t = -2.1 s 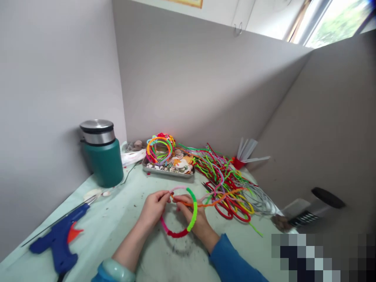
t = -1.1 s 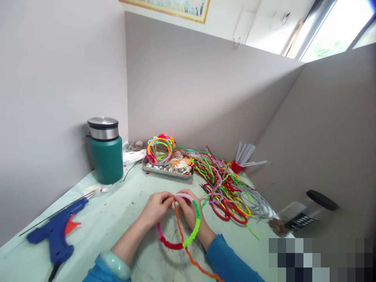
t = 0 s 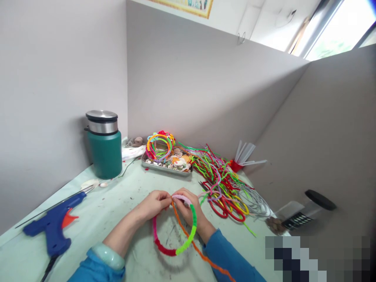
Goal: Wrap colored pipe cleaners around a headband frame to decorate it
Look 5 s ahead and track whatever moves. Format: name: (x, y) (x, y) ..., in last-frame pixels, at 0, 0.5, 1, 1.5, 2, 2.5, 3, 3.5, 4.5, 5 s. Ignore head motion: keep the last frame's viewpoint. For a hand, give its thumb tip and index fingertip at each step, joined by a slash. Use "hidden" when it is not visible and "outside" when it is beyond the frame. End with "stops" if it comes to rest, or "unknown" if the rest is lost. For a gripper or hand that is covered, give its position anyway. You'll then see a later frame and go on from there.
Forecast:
multicolored pipe-cleaner-wrapped headband: (176, 252) (180, 252) (180, 243) (184, 241) (174, 237) (167, 241) (165, 255) (176, 256) (165, 213) (177, 231)
orange pipe cleaner: (193, 245) (191, 245) (192, 244) (204, 236) (179, 225) (174, 223) (165, 219) (160, 215) (149, 188) (143, 186)
left hand: (175, 199)/(169, 207) (174, 194)/(169, 207) (169, 202)/(174, 195) (172, 197)/(174, 197) (175, 193)/(171, 199) (174, 192)/(168, 201) (171, 187)/(164, 204) (165, 182)/(158, 200) (155, 174)/(169, 182) (169, 183)/(168, 190)
right hand: (176, 199)/(173, 200) (176, 199)/(173, 200) (178, 194)/(176, 196) (178, 194)/(175, 196) (176, 197)/(174, 199) (174, 200)/(171, 203) (172, 203)/(169, 206) (173, 201)/(171, 205) (178, 195)/(176, 197) (178, 194)/(175, 197)

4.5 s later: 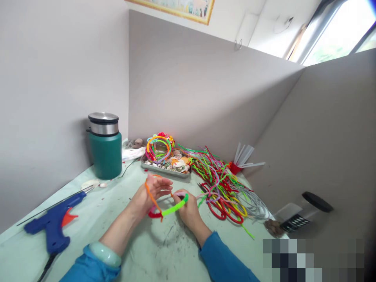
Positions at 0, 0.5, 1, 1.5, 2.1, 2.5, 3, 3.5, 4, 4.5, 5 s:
multicolored pipe-cleaner-wrapped headband: (163, 214) (175, 232) (180, 233) (176, 240) (178, 240) (178, 239) (168, 240) (162, 237) (170, 251) (169, 247) (166, 244)
orange pipe cleaner: (148, 188) (142, 187) (156, 170) (150, 183) (151, 181) (157, 166) (165, 175) (170, 179) (170, 176) (170, 173) (166, 173)
left hand: (153, 174)/(168, 183) (167, 183)/(167, 190) (170, 195)/(176, 193) (168, 194)/(172, 192) (168, 195)/(172, 193) (170, 194)/(173, 194) (169, 194)/(171, 197) (170, 194)/(170, 197) (171, 200)/(172, 201) (173, 196)/(172, 200) (172, 199)/(169, 196)

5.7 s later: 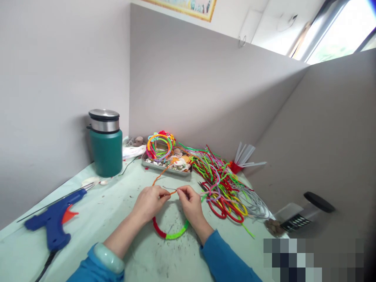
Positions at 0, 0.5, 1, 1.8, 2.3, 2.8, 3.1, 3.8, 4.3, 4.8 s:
multicolored pipe-cleaner-wrapped headband: (166, 236) (163, 233) (166, 246) (169, 257) (172, 256) (169, 250) (162, 238) (162, 237) (167, 257) (161, 242)
orange pipe cleaner: (160, 175) (155, 170) (161, 170) (174, 182) (171, 185) (167, 186) (165, 183) (161, 175) (160, 178) (159, 178)
left hand: (169, 196)/(171, 197) (166, 191)/(168, 194) (169, 191)/(170, 194) (170, 195)/(170, 194) (172, 200)/(170, 203) (165, 187)/(162, 198) (165, 193)/(164, 192) (168, 192)/(168, 196) (168, 191)/(169, 193) (168, 197)/(172, 195)
right hand: (180, 191)/(178, 192) (180, 191)/(178, 193) (174, 197)/(171, 199) (173, 200)/(172, 204) (177, 196)/(174, 195) (178, 194)/(175, 194) (179, 193)/(176, 194) (178, 193)/(175, 195) (171, 203)/(168, 203) (176, 196)/(173, 197)

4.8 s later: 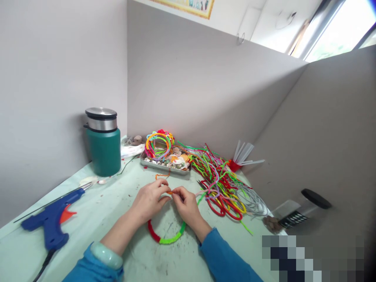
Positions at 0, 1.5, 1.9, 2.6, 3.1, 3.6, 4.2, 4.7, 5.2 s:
multicolored pipe-cleaner-wrapped headband: (160, 240) (159, 244) (163, 242) (163, 245) (161, 244) (160, 246) (162, 257) (163, 256) (161, 240)
orange pipe cleaner: (157, 177) (167, 178) (167, 177) (170, 183) (169, 186) (169, 190) (166, 190) (175, 196) (170, 200)
right hand: (175, 194)/(172, 195) (176, 199)/(170, 194) (176, 196)/(173, 187) (174, 197)/(171, 191) (176, 198)/(172, 196) (175, 200)/(171, 198) (170, 203)/(171, 201) (171, 201)/(171, 196) (179, 193)/(175, 190)

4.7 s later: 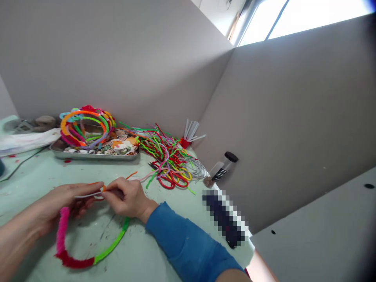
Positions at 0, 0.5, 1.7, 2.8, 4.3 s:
multicolored pipe-cleaner-wrapped headband: (94, 261) (87, 246) (96, 238) (87, 235) (87, 236)
orange pipe cleaner: (112, 187) (101, 195) (100, 187) (101, 183) (79, 167)
right hand: (104, 196)/(106, 190) (115, 183)/(111, 180) stops

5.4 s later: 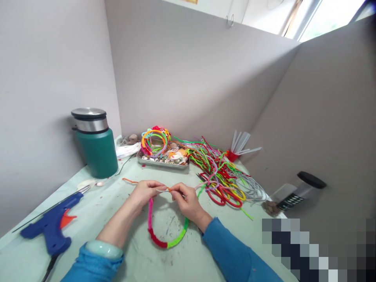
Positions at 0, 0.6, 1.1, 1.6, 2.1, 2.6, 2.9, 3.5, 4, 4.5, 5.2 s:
multicolored pipe-cleaner-wrapped headband: (167, 245) (171, 245) (164, 233) (163, 232) (170, 248) (158, 231) (176, 226) (158, 207) (170, 232) (172, 232) (170, 235)
orange pipe cleaner: (136, 183) (146, 181) (147, 174) (160, 168) (156, 172) (168, 171) (171, 165) (180, 168) (189, 178) (186, 183) (187, 183)
left hand: (168, 188)/(166, 188) (167, 195)/(167, 196) (163, 191)/(165, 191) (168, 188)/(170, 190) (164, 188)/(165, 189) (165, 179)/(162, 180) (164, 177)/(164, 179) (170, 181)/(171, 185) (170, 186)/(172, 185) (169, 185)/(172, 185) (168, 186)/(170, 188)
right hand: (174, 192)/(170, 195) (175, 191)/(170, 191) (176, 188)/(172, 188) (175, 190)/(171, 190) (171, 196)/(168, 198) (176, 188)/(174, 188) (177, 184)/(175, 184) (175, 185)/(173, 183) (174, 186)/(172, 184) (172, 189)/(169, 194) (169, 191)/(167, 200)

